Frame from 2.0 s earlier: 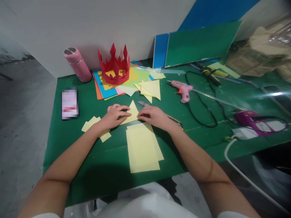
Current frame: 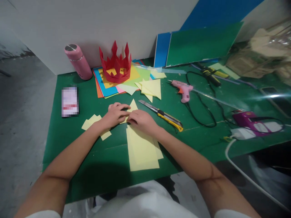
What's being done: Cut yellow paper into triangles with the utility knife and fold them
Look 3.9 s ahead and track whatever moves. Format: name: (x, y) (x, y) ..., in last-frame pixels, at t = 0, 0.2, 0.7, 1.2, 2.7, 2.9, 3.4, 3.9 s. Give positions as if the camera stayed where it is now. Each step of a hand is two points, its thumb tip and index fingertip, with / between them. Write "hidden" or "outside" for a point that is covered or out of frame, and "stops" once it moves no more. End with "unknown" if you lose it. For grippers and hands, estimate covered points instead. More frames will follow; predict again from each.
right hand: (130, 118)/(129, 122) (129, 120)/(127, 123) (131, 121)/(127, 121) (139, 117)/(133, 118) (139, 120)/(136, 121) (135, 122)/(132, 122) (122, 127)/(119, 126) (146, 116)/(148, 121)

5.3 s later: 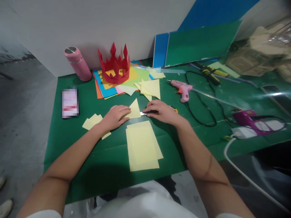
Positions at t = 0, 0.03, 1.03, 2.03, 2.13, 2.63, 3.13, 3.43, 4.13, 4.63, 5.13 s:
yellow and black utility knife: (159, 111) (159, 111) (157, 112) (155, 113) (154, 113) (153, 113) (151, 114) (150, 115) (144, 117) (149, 116) (156, 114)
left hand: (130, 117)/(131, 113) (130, 117)/(132, 112) (125, 112)/(131, 113) (126, 112)/(131, 113) (126, 112)/(131, 113) (124, 111)/(131, 113) (124, 111)/(131, 113) (124, 111)/(131, 113) (122, 111)/(131, 113) (125, 112)/(130, 113) (128, 113)/(128, 113)
right hand: (146, 114)/(142, 112) (146, 115)/(142, 113) (147, 114)/(142, 115) (146, 117)/(141, 117) (145, 117)/(140, 117) (144, 117)/(138, 118) (142, 118)/(137, 119) (141, 118)/(136, 119) (137, 119)/(133, 121) (147, 117)/(143, 117) (148, 106)/(140, 103)

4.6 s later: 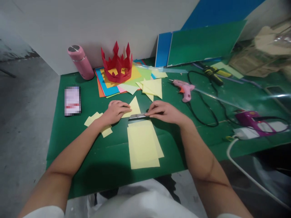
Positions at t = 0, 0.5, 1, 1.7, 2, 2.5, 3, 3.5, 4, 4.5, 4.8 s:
folded yellow paper triangle: (134, 107) (135, 106) (135, 102) (158, 87) stops
yellow and black utility knife: (151, 115) (158, 113) (158, 113) (158, 113) (156, 113) (161, 108) stops
yellow paper sheet: (143, 146) (143, 146) (143, 146) (143, 146) (143, 146) (143, 140) (141, 139) (141, 141) (141, 140) (133, 123) (139, 111)
small yellow paper strip: hidden hidden (128, 106) (101, 120) stops
left hand: (127, 111)/(131, 112) (129, 112)/(129, 112) (123, 100)/(123, 101) (106, 112)/(104, 115) (123, 125)/(120, 118) (134, 131)/(131, 124) (135, 122)/(133, 118) (134, 129)/(132, 122) (136, 133)/(132, 121) (130, 110)/(126, 108) (132, 111)/(127, 101)
right hand: (149, 116)/(144, 116) (150, 105)/(142, 102) (142, 110)/(139, 103) (163, 92)/(166, 87) (148, 119)/(144, 108) (146, 112)/(145, 109) (140, 129)/(139, 121) (139, 131)/(139, 122) (139, 127)/(139, 123) (138, 117)/(143, 115) (145, 102)/(149, 103)

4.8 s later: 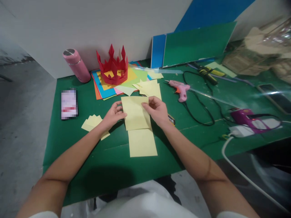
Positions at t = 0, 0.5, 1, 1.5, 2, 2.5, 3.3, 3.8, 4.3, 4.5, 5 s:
yellow paper sheet: (136, 113) (142, 109) (134, 116) (133, 117) (136, 119) (136, 119) (138, 121) (138, 121) (137, 125) stops
left hand: (129, 113)/(124, 103) (126, 116)/(127, 110) (126, 106)/(125, 107) (128, 109)/(124, 105) (132, 114)/(124, 110) (132, 115)/(126, 111) (135, 119)/(128, 115) (134, 118)/(128, 116) (132, 119)/(135, 117) (132, 120)/(136, 117) (134, 122)/(137, 117)
right hand: (141, 104)/(146, 104) (148, 99)/(153, 100) (137, 113)/(131, 112) (135, 112)/(132, 104) (133, 113)/(137, 116) (134, 113)/(136, 114) (133, 114)/(138, 114) (133, 114)/(139, 114) (134, 109)/(137, 112) stops

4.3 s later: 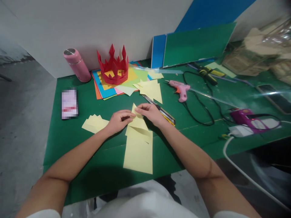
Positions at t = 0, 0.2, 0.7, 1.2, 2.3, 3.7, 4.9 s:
yellow paper sheet: (138, 125) (137, 126) (139, 127) (138, 129) (138, 126) (135, 116) (133, 116)
left hand: (132, 119)/(135, 117) (132, 120)/(136, 117) (134, 122)/(138, 116) (133, 122)/(139, 118) (133, 122)/(140, 113) (131, 117)/(130, 100) (132, 117)/(129, 109)
right hand: (134, 109)/(137, 111) (135, 109)/(137, 112) (135, 110)/(136, 112) (135, 111)/(136, 111) (137, 106)/(136, 108) (133, 114)/(141, 114) (132, 114)/(129, 112)

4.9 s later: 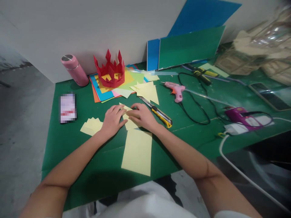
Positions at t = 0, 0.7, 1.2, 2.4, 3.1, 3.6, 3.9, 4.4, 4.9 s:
yellow paper sheet: (130, 117) (130, 118) (131, 118) (133, 116) (133, 105) (134, 104) (134, 112) (130, 117) (129, 114)
left hand: (130, 119)/(127, 111) (126, 115)/(126, 111) (125, 117)/(128, 110) (124, 117)/(125, 108) (119, 107)/(122, 107) (120, 108)/(119, 107) (115, 106)/(119, 103) (124, 117)/(127, 115) (124, 114)/(126, 117)

